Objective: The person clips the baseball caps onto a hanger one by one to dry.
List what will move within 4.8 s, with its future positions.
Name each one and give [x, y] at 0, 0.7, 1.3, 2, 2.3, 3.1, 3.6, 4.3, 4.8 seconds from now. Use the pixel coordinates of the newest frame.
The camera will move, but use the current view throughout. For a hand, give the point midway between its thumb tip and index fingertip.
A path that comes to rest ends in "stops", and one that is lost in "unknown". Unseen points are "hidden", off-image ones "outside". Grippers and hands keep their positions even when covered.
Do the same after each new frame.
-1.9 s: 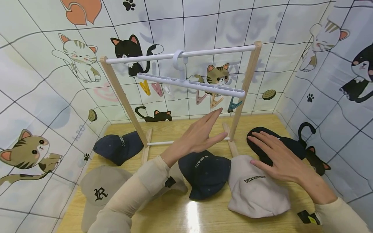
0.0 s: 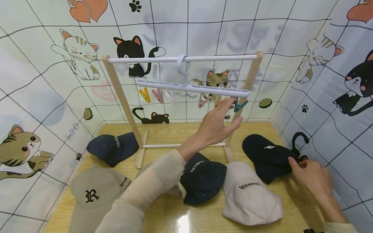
black baseball cap: [270, 157] [270, 156] [269, 156] [268, 155] [268, 156] [269, 157] [271, 158] [270, 153] [258, 151]
white hanger with colored clips: [189, 89] [187, 87] [183, 87] [187, 88] [186, 88] [183, 87] [184, 88] [185, 88] [182, 88]
left hand: [242, 107] [241, 107] [237, 109] [240, 107] [241, 108] [236, 113] [237, 112] [238, 113] [234, 115]
right hand: [298, 162] [295, 164] [290, 160] [290, 159] [291, 158] [289, 150] [290, 140] [283, 134] [272, 131]

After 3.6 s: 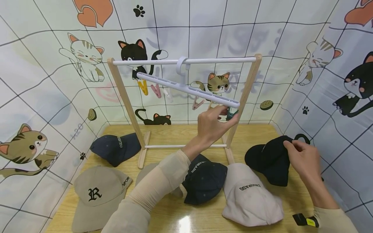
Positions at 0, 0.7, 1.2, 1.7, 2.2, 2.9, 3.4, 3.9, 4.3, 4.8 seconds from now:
black baseball cap: [271, 159] [270, 154] [258, 152] [248, 153] [241, 149] [234, 143] stops
white hanger with colored clips: [185, 89] [186, 89] [183, 89] [177, 89] [174, 89] [175, 89] stops
left hand: [237, 113] [238, 114] [234, 116] [230, 114] [228, 113] [228, 111] [227, 110] [227, 108] stops
right hand: [291, 142] [282, 136] [272, 132] [257, 131] [246, 127] [238, 123] [234, 125] [232, 127] [233, 125] [234, 124]

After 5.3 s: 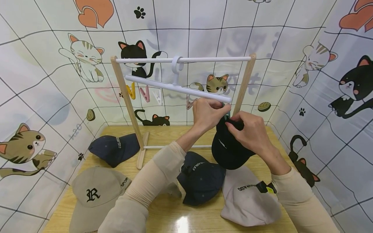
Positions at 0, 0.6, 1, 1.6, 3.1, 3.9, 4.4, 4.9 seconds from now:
black baseball cap: [231, 146] [231, 146] [230, 146] [229, 144] [228, 141] [224, 139] [222, 139] [219, 139]
left hand: [230, 108] [230, 108] [230, 108] [230, 110] [229, 104] [225, 106] [224, 109] [221, 113]
right hand: [233, 123] [233, 122] [233, 121] [232, 121] [232, 118] [228, 118] [226, 122] [228, 125]

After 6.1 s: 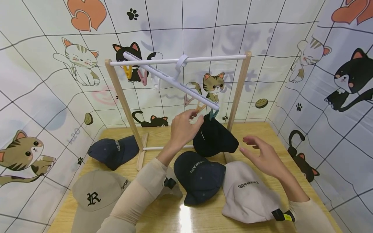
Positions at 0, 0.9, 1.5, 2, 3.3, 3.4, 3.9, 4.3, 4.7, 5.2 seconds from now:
white Colorado baseball cap: [249, 192] [249, 192] [249, 192] [249, 192] [250, 181] [250, 179] [249, 174] [252, 171] [255, 168] [260, 160]
left hand: [203, 114] [205, 108] [207, 108] [208, 108] stops
right hand: [245, 144] [257, 165] [269, 179] [278, 196] [276, 178] [275, 176] [271, 165] [271, 154] [271, 146] [279, 140]

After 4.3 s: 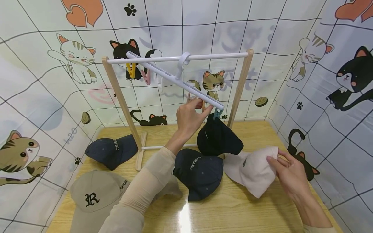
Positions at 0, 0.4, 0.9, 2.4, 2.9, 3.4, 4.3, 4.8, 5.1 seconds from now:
white Colorado baseball cap: [253, 170] [257, 168] [261, 160] [279, 148] [256, 149] [232, 148] [220, 148] [216, 146] [214, 142]
right hand: [272, 153] [272, 145] [281, 140] [306, 120] [275, 123] [242, 121] [226, 121] [220, 120] [217, 118]

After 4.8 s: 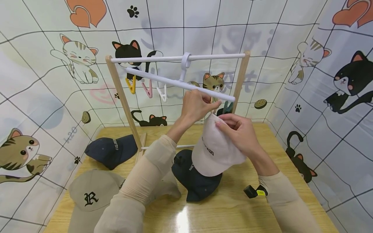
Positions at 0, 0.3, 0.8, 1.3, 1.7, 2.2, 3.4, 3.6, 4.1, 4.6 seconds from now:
white Colorado baseball cap: [216, 146] [213, 143] [212, 140] [212, 138] [213, 138] [213, 138] [212, 135] stops
left hand: [217, 106] [216, 104] [214, 101] [211, 99] stops
right hand: [219, 121] [217, 119] [214, 115] [216, 111] [216, 110] [216, 110] [216, 107] stops

